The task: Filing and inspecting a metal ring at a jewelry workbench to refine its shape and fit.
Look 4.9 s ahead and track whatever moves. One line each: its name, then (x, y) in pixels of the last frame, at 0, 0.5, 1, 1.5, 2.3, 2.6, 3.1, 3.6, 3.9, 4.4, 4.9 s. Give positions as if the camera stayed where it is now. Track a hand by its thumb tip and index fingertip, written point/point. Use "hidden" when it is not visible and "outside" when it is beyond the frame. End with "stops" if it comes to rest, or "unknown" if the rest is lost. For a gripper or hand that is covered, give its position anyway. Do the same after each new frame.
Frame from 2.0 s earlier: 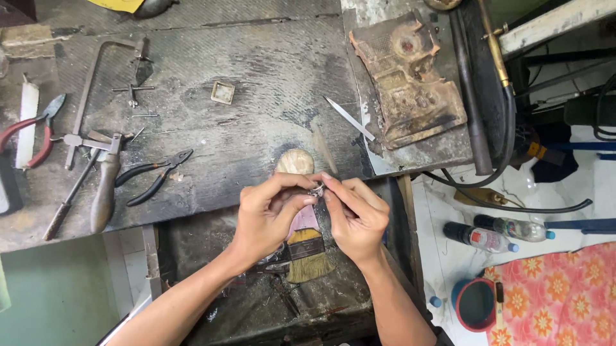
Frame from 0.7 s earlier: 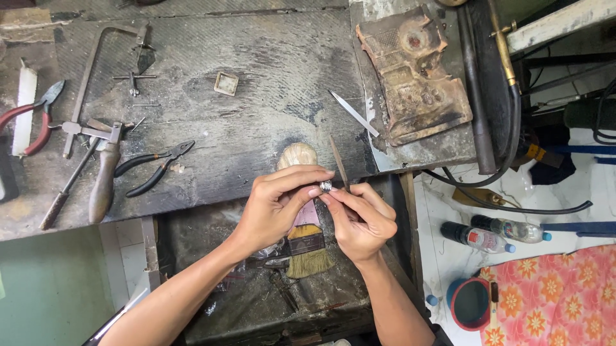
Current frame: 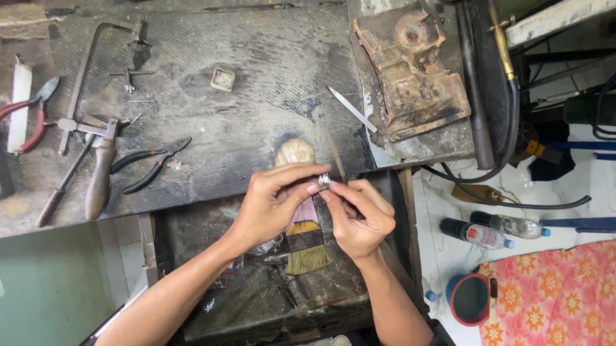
silver metal ring: (323, 180) (316, 150) (313, 147) (307, 143) (308, 142) (310, 142) (312, 145) stops
red-handled needle file: (343, 177) (337, 177) (331, 173) (326, 173) (329, 180) (332, 179) (322, 157) (333, 187) (327, 164) (332, 183) (325, 157)
left hand: (316, 184)/(326, 169) (320, 159)/(322, 143) (310, 152)/(325, 143) (306, 148)/(322, 141) (306, 150)/(323, 142) (307, 153)/(324, 144) (314, 158)/(331, 147) (312, 154)/(326, 146) (313, 154)/(327, 148) (311, 155)/(325, 148) (314, 160)/(325, 148)
right hand: (327, 186)/(330, 184) (336, 192)/(340, 164) (335, 184)/(335, 163) (329, 182)/(323, 166) (330, 190)/(320, 180) (332, 193)/(325, 181) (328, 164)/(313, 152) (334, 192)/(327, 180) (327, 176)/(319, 162) (332, 187)/(323, 182) (329, 171)/(317, 157)

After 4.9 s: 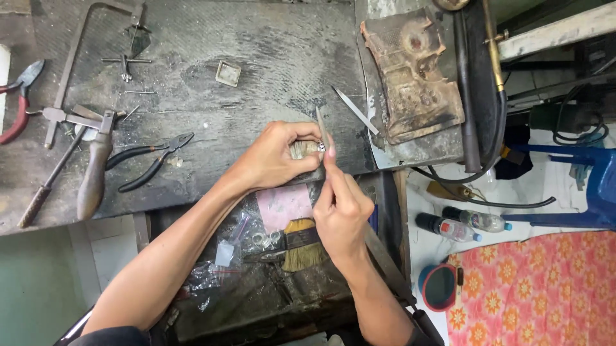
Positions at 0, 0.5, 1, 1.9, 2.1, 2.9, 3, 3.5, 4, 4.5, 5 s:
red-handled needle file: (330, 157) (334, 182) (331, 171) (334, 181) (332, 168) (335, 184) (333, 174) (333, 173) (336, 185) (330, 165) (336, 183)
left hand: (320, 160)/(331, 148) (320, 153)/(333, 146) (321, 152)/(334, 148) (317, 146)/(331, 138) stops
right hand: (333, 171)/(323, 157) (334, 195)/(329, 179) (329, 180)/(325, 167) (340, 192)/(334, 175) (335, 180)/(325, 168) (340, 198)/(330, 199) (337, 184)/(327, 183) (339, 186)/(329, 185) (341, 196)/(330, 198) (335, 175)/(324, 173) (341, 197)/(330, 194)

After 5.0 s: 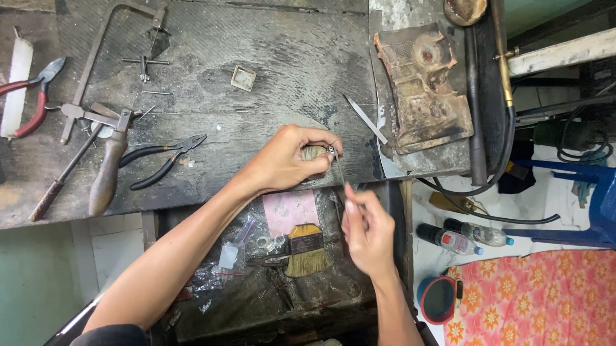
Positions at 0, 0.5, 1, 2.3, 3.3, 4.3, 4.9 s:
silver metal ring: (331, 150) (332, 153) (329, 152) (339, 163) (333, 171) stops
red-handled needle file: (346, 192) (355, 177) (339, 162) (360, 196) (339, 192) (340, 174) (340, 197)
left hand: (328, 155)/(340, 154) (333, 158)/(346, 150) (336, 160)/(344, 153) (355, 176)/(342, 156) (333, 172)/(339, 169) stops
right hand: (350, 206)/(339, 202) (361, 185)/(362, 161) (343, 173)/(333, 165) (362, 210)/(366, 186) (343, 201)/(339, 181) (338, 185)/(332, 176) (339, 208)/(336, 194)

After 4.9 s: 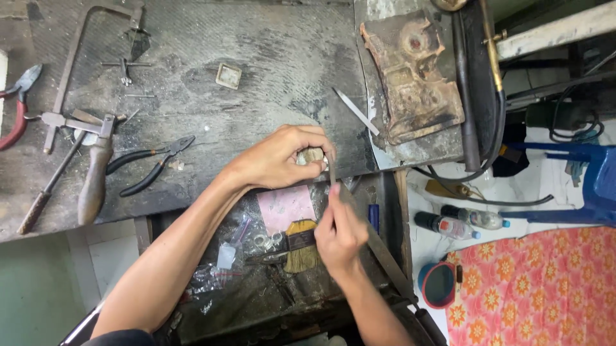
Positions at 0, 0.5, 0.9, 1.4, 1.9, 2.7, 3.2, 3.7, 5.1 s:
silver metal ring: (325, 161) (325, 161) (326, 161) (333, 161) (294, 235) (284, 254) (276, 240) (287, 248) (271, 244)
red-handled needle file: (334, 190) (333, 195) (334, 195) (349, 142) (343, 114) stops
yellow-handled brush: (302, 244) (302, 244) (302, 244) (302, 244) (302, 244) (348, 259) (362, 251) (376, 263) (310, 302)
left hand: (323, 164)/(329, 167) (323, 167)/(328, 165) (324, 166)/(331, 163) (331, 164)/(338, 157) (290, 244)/(290, 231) (288, 262)/(286, 261) (287, 250)/(262, 240) (289, 252)/(282, 244) (282, 258)/(272, 234)
right hand: (333, 201)/(329, 188) (333, 203)/(330, 194) (333, 207)/(333, 193) (355, 151)/(350, 145) (294, 269)/(310, 219) (356, 267)/(363, 253) (361, 258)/(396, 231) (369, 261)/(404, 241) (308, 284)/(313, 245)

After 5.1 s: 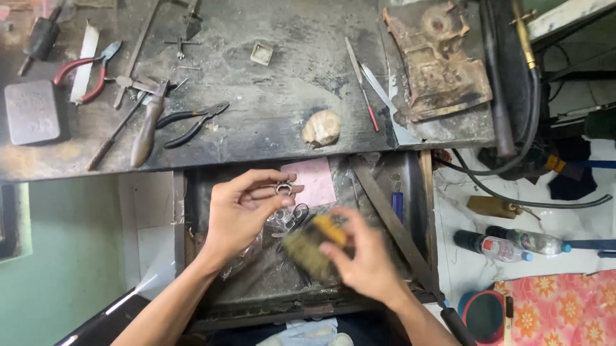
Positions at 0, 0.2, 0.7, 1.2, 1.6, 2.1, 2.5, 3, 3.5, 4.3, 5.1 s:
silver metal ring: (284, 188) (293, 191) (310, 232) (313, 213) (312, 212) (315, 219) (318, 215) (322, 211) (320, 214) (293, 170) (307, 167)
left hand: (293, 204)/(286, 180) (291, 202)/(296, 179) (300, 224)/(324, 211) (268, 184)/(273, 161) (302, 221)/(314, 200) (309, 235)/(324, 196) (315, 223)/(330, 193) (317, 220)/(330, 190) (314, 224)/(332, 183) (289, 175)/(293, 156) (302, 168)/(306, 160)
right hand: (321, 249)/(329, 212) (322, 240)/(321, 218) (281, 300)/(249, 250) (281, 252)/(281, 218) (281, 247)/(291, 225) (284, 237)/(294, 226) (288, 226)/(291, 214) (282, 232)/(286, 218) (284, 232)/(286, 221) (333, 201)/(333, 195) (315, 168)/(316, 161)

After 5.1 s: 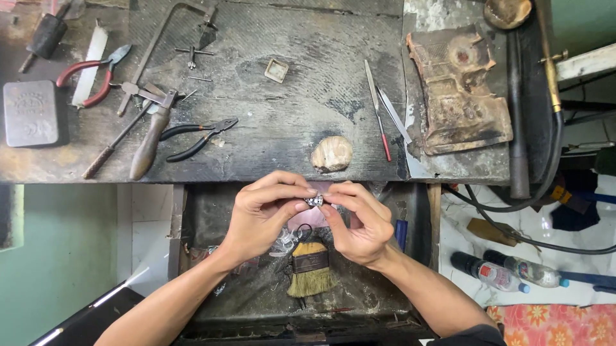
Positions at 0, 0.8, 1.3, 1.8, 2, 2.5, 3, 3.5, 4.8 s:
left hand: (309, 201)/(315, 193) (308, 201)/(309, 190) (311, 204)/(316, 190) (314, 206)/(319, 188) (313, 208)/(316, 184) (312, 210)/(313, 186) (315, 211)/(316, 188) (306, 205)/(315, 191) (306, 214)/(306, 194)
right hand: (323, 203)/(325, 196) (324, 198)/(325, 195) (318, 201)/(324, 197) (315, 202)/(324, 200) (315, 201)/(324, 199) (315, 197)/(325, 195) (313, 198)/(323, 196) (315, 204)/(326, 195) (316, 225)/(328, 212)

